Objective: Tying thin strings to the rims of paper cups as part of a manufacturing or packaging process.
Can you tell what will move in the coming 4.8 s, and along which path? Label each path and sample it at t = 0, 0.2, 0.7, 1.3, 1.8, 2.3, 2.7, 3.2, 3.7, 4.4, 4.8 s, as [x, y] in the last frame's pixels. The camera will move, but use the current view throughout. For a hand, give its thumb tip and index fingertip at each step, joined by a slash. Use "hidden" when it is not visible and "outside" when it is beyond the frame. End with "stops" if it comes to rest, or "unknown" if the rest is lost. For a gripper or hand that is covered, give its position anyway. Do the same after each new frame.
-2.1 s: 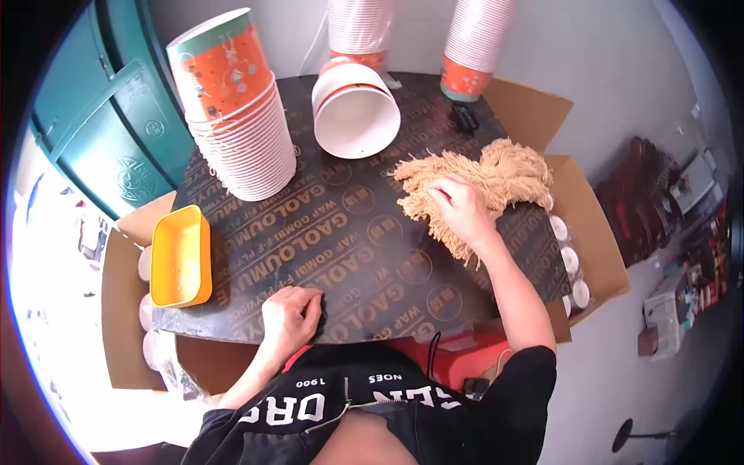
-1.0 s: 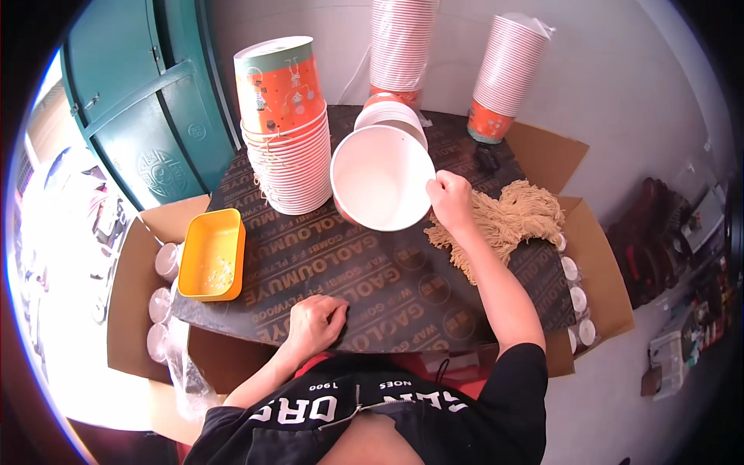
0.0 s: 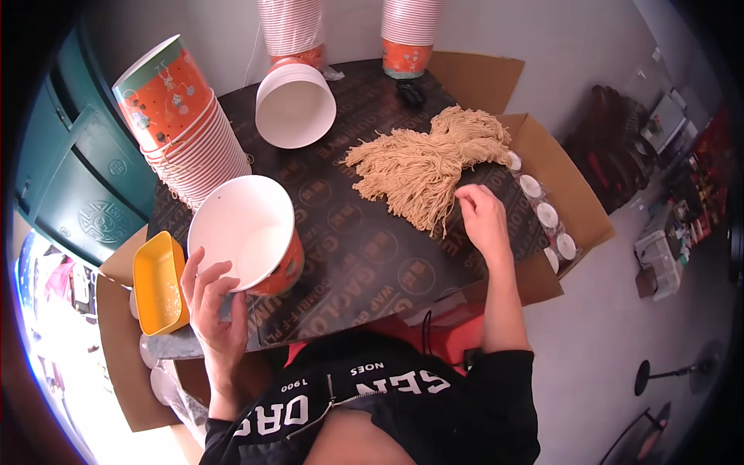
single tan string: hidden [445, 226] [430, 234] [353, 266] [371, 257] [368, 254] [361, 252] [362, 246] [364, 236] [292, 208] [291, 218]
left hand: [233, 293]/[234, 289] [235, 291]/[237, 285] [237, 284]/[237, 278] [281, 307]/[278, 308] [227, 272]/[226, 287] [224, 257]/[220, 268] [248, 234]/[256, 218] [280, 236]/[273, 246] [274, 223]/[274, 233] [285, 235]/[286, 234] [288, 231]/[284, 232]
right hand: [464, 198]/[459, 193] [457, 218]/[452, 209] [429, 244]/[434, 241] [303, 304]/[309, 303] [303, 274]/[313, 281] [299, 265]/[309, 272] [291, 261]/[302, 267] [293, 244]/[296, 244] [298, 256]/[298, 252] [318, 206]/[305, 207] [299, 224]/[298, 216]

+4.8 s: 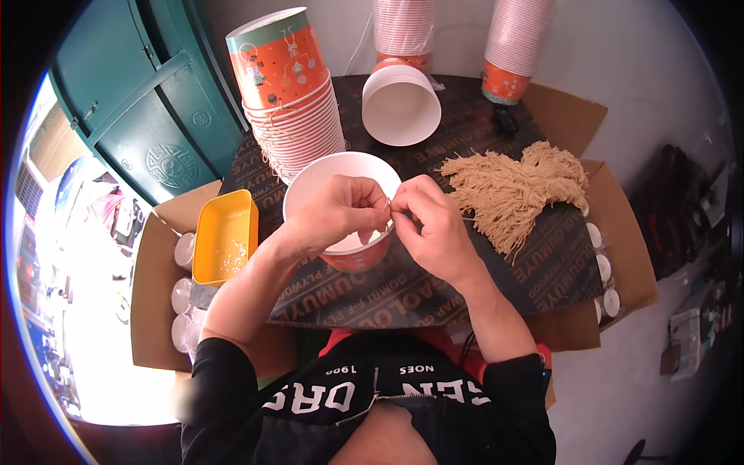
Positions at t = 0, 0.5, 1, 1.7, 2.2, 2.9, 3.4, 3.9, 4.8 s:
orange and white paper cup: [345, 209] [344, 208] [342, 210] [340, 200] [342, 229] [342, 250] [348, 249] [366, 254] [373, 258]
single tan string: [392, 209] [396, 208] [392, 209] [387, 195] [394, 237] [393, 270] [398, 268] [412, 273] [426, 274]
left hand: [385, 221]/[380, 221] [381, 221]/[376, 217] [382, 219]/[382, 211] [376, 219]/[372, 213] [380, 257]/[374, 252] [384, 272]/[381, 265] [385, 269]/[382, 263] [400, 275]/[396, 269] [400, 263]/[398, 264]
right hand: [397, 217]/[400, 209] [402, 223]/[405, 222] [399, 213]/[396, 210] [401, 207]/[385, 190] [401, 248]/[396, 245] [401, 269]/[391, 265] [411, 262]/[397, 259] [424, 272]/[410, 266] [440, 284]/[442, 282]

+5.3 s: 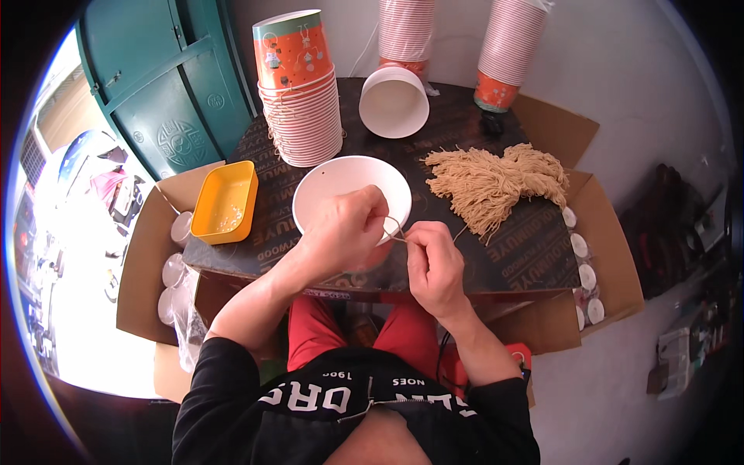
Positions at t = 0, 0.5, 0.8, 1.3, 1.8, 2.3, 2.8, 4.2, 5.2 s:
orange and white paper cup: [351, 207] [353, 204] [354, 203] [356, 200] [355, 200] [353, 200] [360, 208] [381, 196] [381, 196]
single tan string: [399, 235] [396, 233] [397, 232] [395, 233] [404, 241] [410, 246] [433, 210] [430, 195] [427, 195]
left hand: [375, 220]/[376, 213] [381, 234]/[386, 226] [383, 231]/[387, 225] [382, 228]/[384, 222] [377, 234]/[380, 231] [367, 227]/[368, 230] [299, 192]/[326, 183] [414, 278]/[413, 266] [380, 274]/[369, 272]
right hand: [408, 242]/[411, 238] [401, 224]/[405, 224] [399, 232]/[401, 230] [401, 233]/[395, 238] [399, 251]/[405, 240] [426, 253]/[424, 254] [446, 211]/[440, 220] [460, 208]/[450, 224] [395, 266]/[398, 239]

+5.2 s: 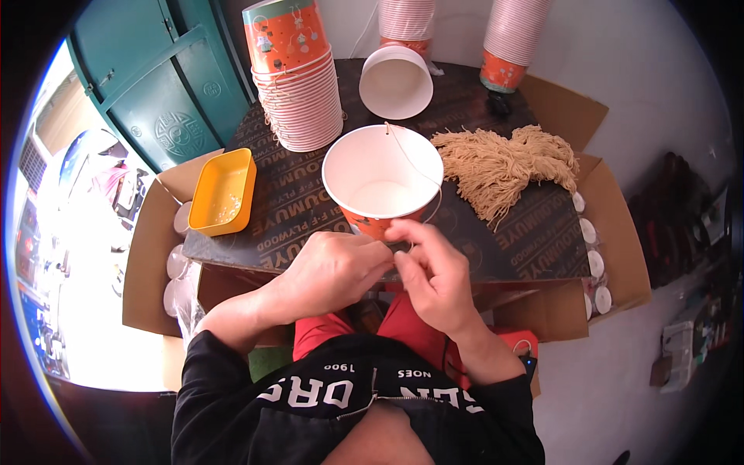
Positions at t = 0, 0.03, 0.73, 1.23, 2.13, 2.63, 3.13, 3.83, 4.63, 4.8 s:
orange and white paper cup: [382, 181] [382, 181] [382, 183] [361, 195] [360, 193] [360, 195] [356, 194] stops
single tan string: [431, 180] [432, 179] [433, 179] [409, 169] [410, 169] [414, 170] [407, 166] stops
left hand: [382, 265]/[370, 263] [383, 267]/[372, 264] [347, 219]/[349, 210] [364, 224]/[361, 222] [380, 222]/[396, 215] [386, 224]/[386, 227] [375, 210]/[371, 214] [379, 206]/[379, 208] [382, 219]/[375, 223] [377, 212]/[368, 219]
right hand: [398, 255]/[400, 228] [394, 260]/[393, 236] [402, 245]/[403, 244] [404, 243]/[412, 249] [397, 239]/[403, 244] [399, 234]/[403, 236] stops

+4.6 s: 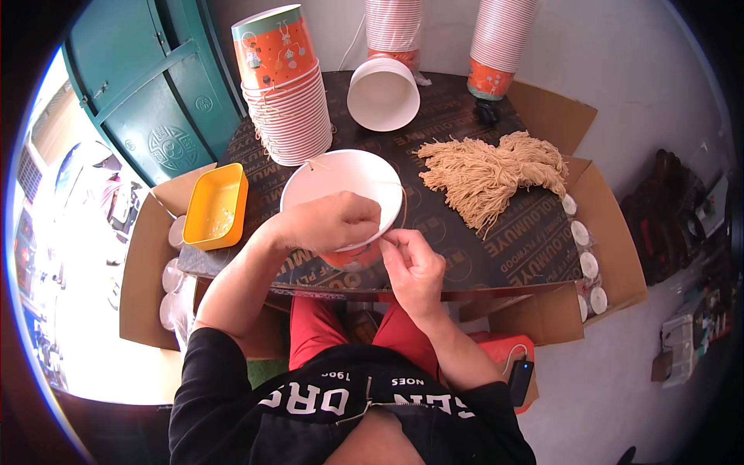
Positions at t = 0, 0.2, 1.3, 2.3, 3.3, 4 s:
single tan string: [393, 184] [393, 181] [405, 210] [392, 221] [388, 233] [344, 198]
left hand: [371, 231]/[365, 235] [367, 224]/[358, 231] [380, 231]/[381, 228] [389, 229]/[388, 227] [383, 244]/[385, 234] [382, 237]/[378, 233]
right hand: [387, 241]/[388, 240] [389, 245]/[391, 243] [434, 224]/[430, 206] [400, 230]/[406, 222] [395, 242]/[399, 239] [399, 230]/[389, 222]

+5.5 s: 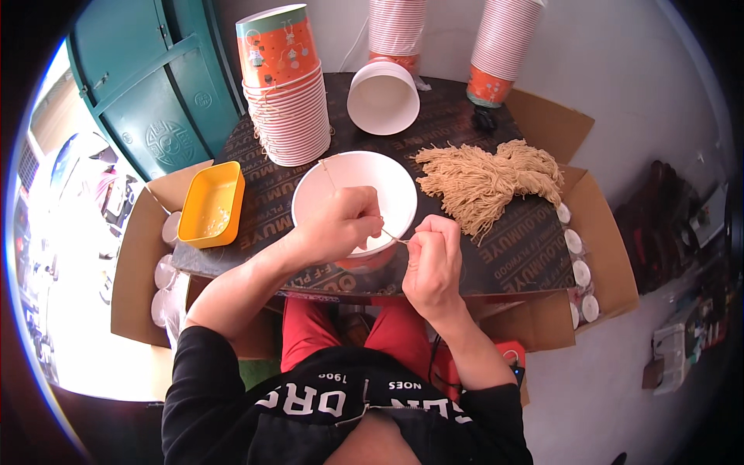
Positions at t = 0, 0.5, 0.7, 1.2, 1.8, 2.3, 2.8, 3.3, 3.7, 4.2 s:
left hand: [381, 224]/[374, 228] [374, 216]/[367, 214] [384, 221]/[381, 219] [372, 233]/[367, 230] [376, 228]/[368, 224] [374, 244]/[379, 240] [377, 243]/[375, 240] [373, 241]/[371, 237] [374, 242]/[378, 242] [377, 238]/[382, 238]
right hand: [411, 239]/[415, 239] [403, 247]/[408, 242] [401, 239]/[407, 234] [399, 234]/[400, 233] [395, 235]/[398, 235] [403, 229]/[407, 229] [405, 240]/[412, 236] [401, 239]/[405, 233] [399, 236]/[403, 232] [395, 241]/[397, 237]

